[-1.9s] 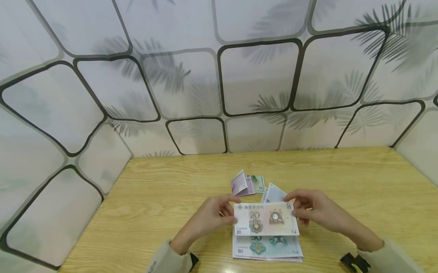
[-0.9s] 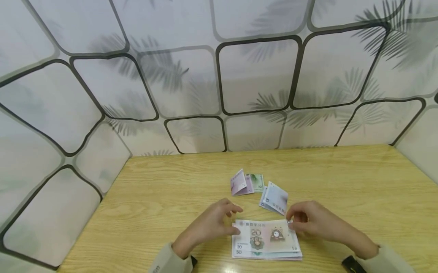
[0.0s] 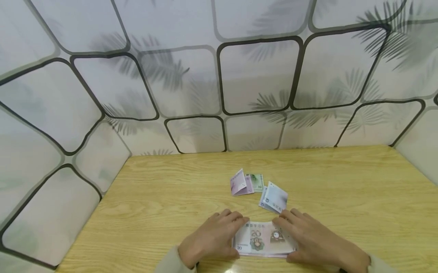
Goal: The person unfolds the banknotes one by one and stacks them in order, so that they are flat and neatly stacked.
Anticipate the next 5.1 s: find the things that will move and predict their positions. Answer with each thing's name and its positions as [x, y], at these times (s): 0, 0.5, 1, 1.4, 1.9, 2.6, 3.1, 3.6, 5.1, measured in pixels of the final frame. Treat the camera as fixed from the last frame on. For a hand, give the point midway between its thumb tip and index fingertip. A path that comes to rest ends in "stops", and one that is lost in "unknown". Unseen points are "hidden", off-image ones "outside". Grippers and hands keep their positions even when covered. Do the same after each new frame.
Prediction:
pale pink 20 banknote: [266, 237] [265, 228] [264, 227] [264, 228] stops
blue 10 banknote: [274, 198] [274, 198] [274, 198] [274, 198] [274, 198] [274, 198] [274, 198] [273, 194] [271, 178]
left hand: [245, 238] [244, 227] [245, 226] [243, 221] [243, 206] [249, 190] [256, 185] [266, 191] [245, 178]
right hand: [276, 240] [276, 228] [274, 228] [279, 224] [284, 204] [281, 189] [287, 188] [285, 194] [290, 173]

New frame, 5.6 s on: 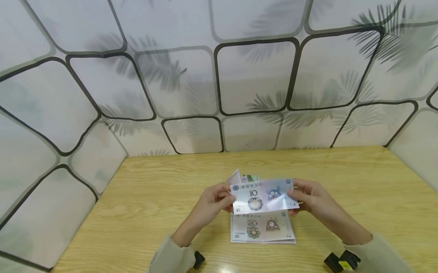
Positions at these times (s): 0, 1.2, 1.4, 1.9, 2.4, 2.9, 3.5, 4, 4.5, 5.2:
blue 10 banknote: [264, 196] [262, 206] [263, 206] [261, 209] [262, 215] [264, 223] stops
left hand: [235, 197] [232, 206] [232, 207] [233, 207] [236, 209] [239, 228] [236, 240] [238, 241] [237, 235] [236, 234]
right hand: [283, 191] [289, 205] [289, 205] [285, 206] [280, 202] [281, 211] [281, 224] [280, 231] stops

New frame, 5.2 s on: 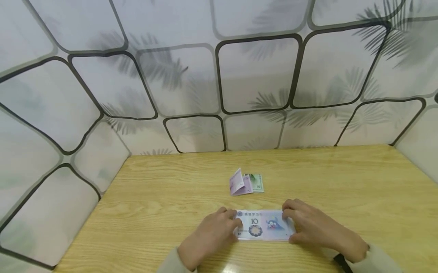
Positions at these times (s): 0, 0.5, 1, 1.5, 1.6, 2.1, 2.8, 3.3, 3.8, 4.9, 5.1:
purple 5 banknote: [240, 184] [240, 184] [240, 184] [240, 184] [240, 184] [241, 184] [240, 188] [251, 180] [256, 175] stops
left hand: [238, 234] [242, 226] [232, 193] [230, 180] [232, 178] [239, 177] [237, 180] [236, 172] [238, 171] [234, 176] [235, 178]
right hand: [284, 232] [281, 209] [276, 181] [270, 176] [269, 175] [263, 175] [260, 176] [265, 175] [270, 174] [279, 173] [280, 173]

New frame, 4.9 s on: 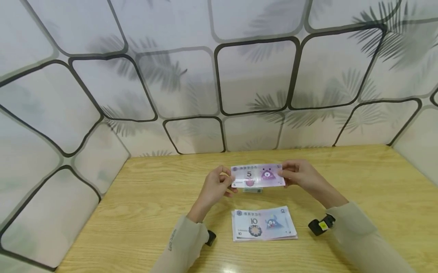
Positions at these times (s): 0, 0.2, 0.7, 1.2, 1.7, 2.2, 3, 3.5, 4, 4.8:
blue 10 banknote: [265, 223] [265, 223] [265, 223] [265, 223] [265, 223] [265, 223] [265, 223] [265, 223] [265, 223] [259, 232]
purple 5 banknote: [257, 176] [258, 177] [258, 181] [260, 187] [261, 192] [263, 198] [263, 212] [263, 219] stops
left hand: [234, 177] [234, 178] [233, 183] [234, 186] [235, 187] [237, 192] [241, 206] [240, 209] [249, 222] [246, 221]
right hand: [277, 174] [279, 173] [280, 176] [283, 183] [285, 187] [286, 193] [286, 209] [285, 213] [272, 215] [271, 222]

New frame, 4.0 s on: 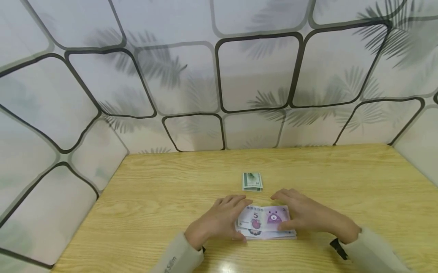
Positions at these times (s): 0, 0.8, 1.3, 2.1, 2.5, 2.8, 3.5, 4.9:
blue 10 banknote: [266, 235] [261, 233] [262, 221] hidden hidden hidden hidden hidden
purple 5 banknote: [264, 218] [262, 219] [262, 209] stops
green 2 banknote: [252, 181] [252, 181] [252, 181] [252, 181] [252, 181] [254, 180] [260, 175] [270, 171]
left hand: [249, 221] [246, 220] [247, 209] [239, 185] [243, 186] [251, 185] [250, 172] [245, 165]
right hand: [272, 214] [271, 221] [271, 213] [272, 187] [275, 182] [275, 180] [275, 178] [271, 166]

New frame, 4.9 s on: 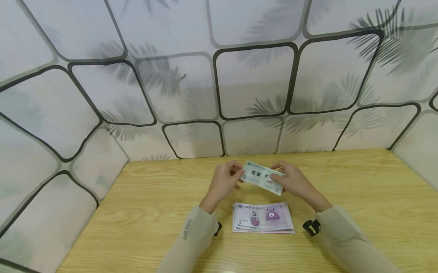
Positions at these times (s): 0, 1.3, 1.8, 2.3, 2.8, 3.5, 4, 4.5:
green 2 banknote: [263, 178] [263, 179] [261, 184] [259, 183] [260, 188] [262, 197] [263, 203] hidden
left hand: [244, 171] [242, 181] [247, 181] [237, 177] [235, 181] [238, 189] [240, 194] unknown
right hand: [270, 172] [276, 171] [270, 180] [281, 183] [280, 181] [282, 186] [282, 191] unknown

